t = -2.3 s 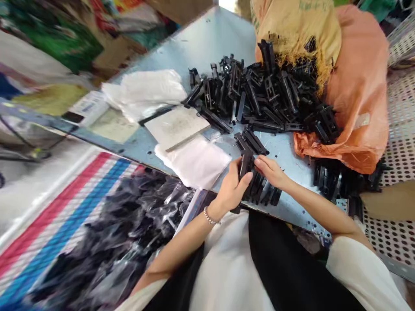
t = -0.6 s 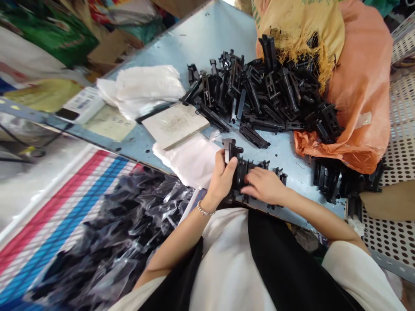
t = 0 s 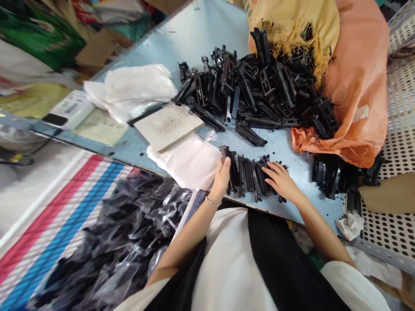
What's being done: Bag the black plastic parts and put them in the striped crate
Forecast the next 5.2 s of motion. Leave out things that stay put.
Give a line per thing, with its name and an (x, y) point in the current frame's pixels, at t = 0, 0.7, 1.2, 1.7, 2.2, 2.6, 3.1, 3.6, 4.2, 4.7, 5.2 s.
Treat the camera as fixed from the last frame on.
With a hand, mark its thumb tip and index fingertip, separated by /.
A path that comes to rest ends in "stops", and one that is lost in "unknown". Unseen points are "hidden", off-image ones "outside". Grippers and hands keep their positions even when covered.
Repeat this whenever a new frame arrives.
black plastic part: (224, 168) (223, 174) (207, 186) (205, 186) (221, 179) (210, 187) (216, 180) (181, 189) hidden hidden hidden
black plastic part: (236, 175) (236, 175) (236, 175) (236, 175) (236, 175) (236, 175) (236, 175) (236, 175) (237, 178) (230, 178) (222, 179)
clear plastic bag: hidden hidden hidden hidden (191, 163) (200, 172) (203, 166) (200, 175) hidden hidden hidden
right hand: (266, 180)/(262, 170) (241, 188)/(236, 186) (228, 186)/(215, 191) (234, 186)/(215, 193) (245, 180)/(228, 184) (236, 185)/(216, 193) (237, 180)/(217, 185) (208, 218)/(203, 200) (246, 187)/(250, 184) (239, 186)/(237, 191) (231, 183)/(223, 189)

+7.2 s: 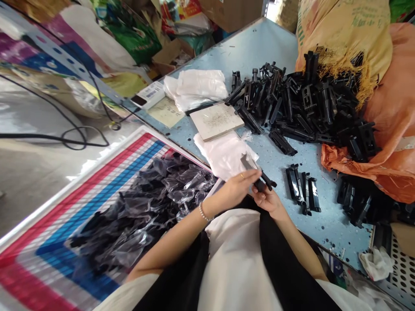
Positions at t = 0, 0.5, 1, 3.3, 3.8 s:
black plastic part: (256, 175) (254, 190) (193, 197) hidden hidden
black plastic part: (294, 185) (294, 185) (291, 178) (154, 171) hidden
clear plastic bag: (251, 168) (248, 171) (192, 196) hidden hidden
clear plastic bag: hidden hidden (232, 157) (153, 169) hidden
left hand: (245, 181)/(261, 170) (251, 207)/(266, 192) (192, 201)/(195, 201) (177, 168)/(174, 169) (262, 175)/(260, 172)
right hand: (260, 185)/(254, 185) (252, 191)/(251, 187) (287, 181)/(290, 176) (289, 188)/(286, 183) (309, 201)/(308, 200)

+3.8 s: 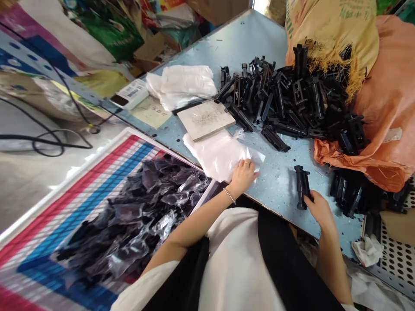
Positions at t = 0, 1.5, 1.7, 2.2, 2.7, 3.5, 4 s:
black plastic part: (302, 187) (256, 175) (240, 169) (157, 179) hidden hidden hidden
black plastic part: (275, 138) (275, 138) (275, 138) (275, 138) (275, 138) (274, 142) (280, 177)
clear plastic bag: (250, 162) (255, 169) (239, 165) (158, 180) hidden hidden hidden
clear plastic bag: hidden (280, 165) (267, 181) (250, 181) (215, 156) (225, 156) (225, 156)
left hand: (256, 173)/(253, 170) (260, 201)/(271, 188) (247, 197)/(254, 186) (170, 182)/(170, 177) (207, 149)/(209, 151) (244, 156)/(243, 145) (284, 172)/(284, 169)
right hand: (303, 196)/(302, 195) (258, 187)/(256, 187) (258, 179)/(253, 174) (251, 177)/(248, 174) (219, 157)/(213, 150) (276, 150)/(272, 149) (296, 168)/(291, 166)

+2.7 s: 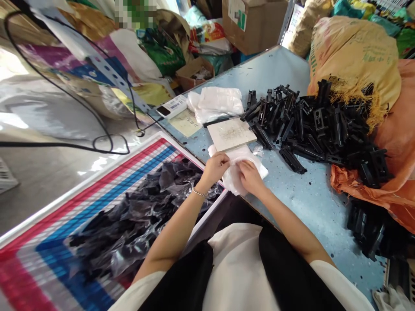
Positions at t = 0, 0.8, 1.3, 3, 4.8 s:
black plastic part: (292, 160) (293, 164) (301, 202) (285, 184) (311, 217)
black plastic part: hidden hidden (317, 156) (317, 156) (294, 186)
left hand: (230, 162)/(230, 165) (264, 174)/(263, 163) (304, 197)/(302, 193) (293, 186)/(282, 176) (297, 182)/(289, 182)
right hand: (239, 171)/(234, 164) (294, 171)/(289, 169) (316, 194)/(309, 191) (292, 190)/(289, 202) (291, 207)/(290, 210)

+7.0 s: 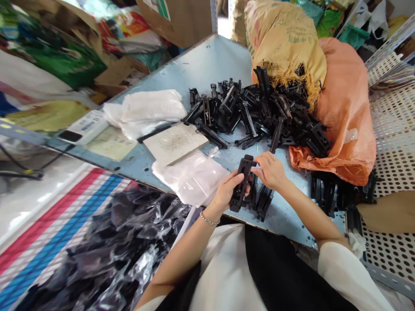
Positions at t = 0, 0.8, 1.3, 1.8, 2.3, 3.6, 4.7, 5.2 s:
black plastic part: (242, 183) (250, 184) (254, 184) stops
black plastic part: (277, 135) (262, 157) (258, 184) (240, 185) (228, 184) (242, 186) stops
black plastic part: hidden hidden hidden hidden (248, 143) (241, 151) (220, 225) (250, 177)
right hand: (252, 166)/(253, 164) (257, 164)/(260, 164) (267, 172)/(263, 175) (248, 183)/(248, 189) (259, 195)/(262, 199) (244, 145)/(244, 144) (243, 214)/(235, 203) (250, 192)/(245, 188)

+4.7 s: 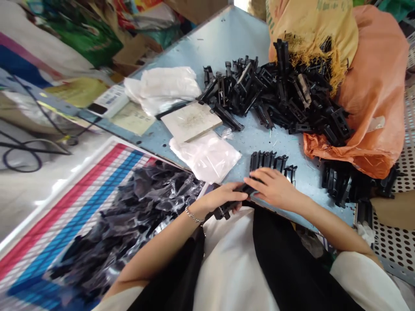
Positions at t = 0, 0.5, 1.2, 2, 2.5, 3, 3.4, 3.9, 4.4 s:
black plastic part: (255, 162) (255, 162) (255, 162) (255, 162) (255, 162) (255, 162) (252, 170) (252, 151) (237, 173)
black plastic part: (232, 200) (263, 160) (251, 147) (229, 174) (232, 167) (181, 184) (186, 186) hidden hidden
clear plastic bag: (214, 158) (212, 158) (209, 157) (209, 158) (220, 163) (171, 181) (184, 186) hidden hidden
left hand: (248, 191)/(250, 194) (217, 157)/(217, 161) (208, 160)/(216, 161) (207, 170)/(207, 149) (222, 185)/(233, 165) (188, 206)/(194, 190) (188, 181)/(190, 178) (219, 162)/(217, 166) (214, 166)/(218, 162)
right hand: (255, 192)/(247, 182) (263, 173)/(257, 169) (246, 160)/(242, 156) (237, 179)/(225, 187) (239, 173)/(239, 184) (224, 203)/(216, 196) (257, 162)/(246, 162) (255, 155)/(252, 152) (241, 179)/(233, 183)

